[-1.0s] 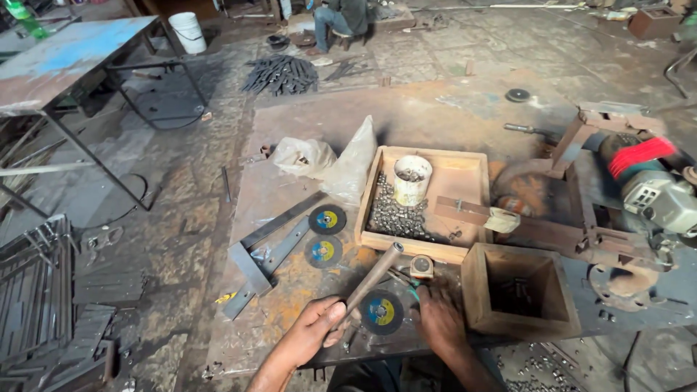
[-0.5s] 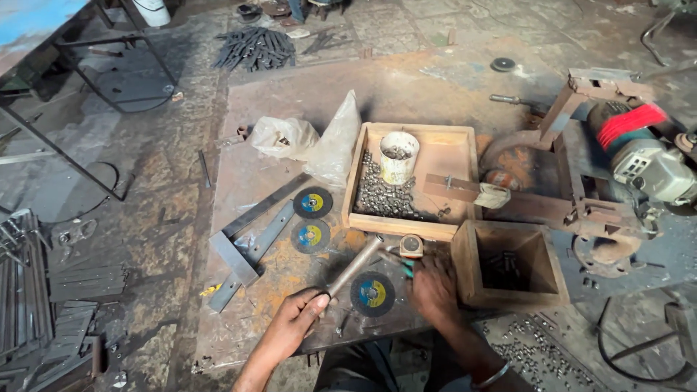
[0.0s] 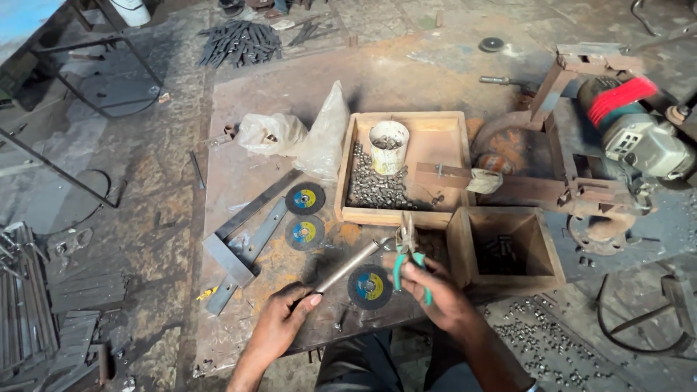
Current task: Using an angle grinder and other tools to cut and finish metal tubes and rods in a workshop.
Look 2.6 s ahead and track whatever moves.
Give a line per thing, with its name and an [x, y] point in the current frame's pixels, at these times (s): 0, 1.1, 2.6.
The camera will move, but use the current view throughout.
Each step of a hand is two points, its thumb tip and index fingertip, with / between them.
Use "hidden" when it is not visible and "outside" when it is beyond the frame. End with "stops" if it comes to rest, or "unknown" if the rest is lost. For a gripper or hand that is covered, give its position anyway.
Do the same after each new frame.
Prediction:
metal tube: [340, 272] [334, 281] [376, 268]
green-handled pliers: [411, 256] [411, 277] [434, 265]
left hand: [318, 298]/[315, 298] [313, 305]/[308, 294] [349, 290]/[350, 281]
right hand: [411, 265]/[396, 255] [414, 304]/[410, 297] [474, 297]/[478, 286]

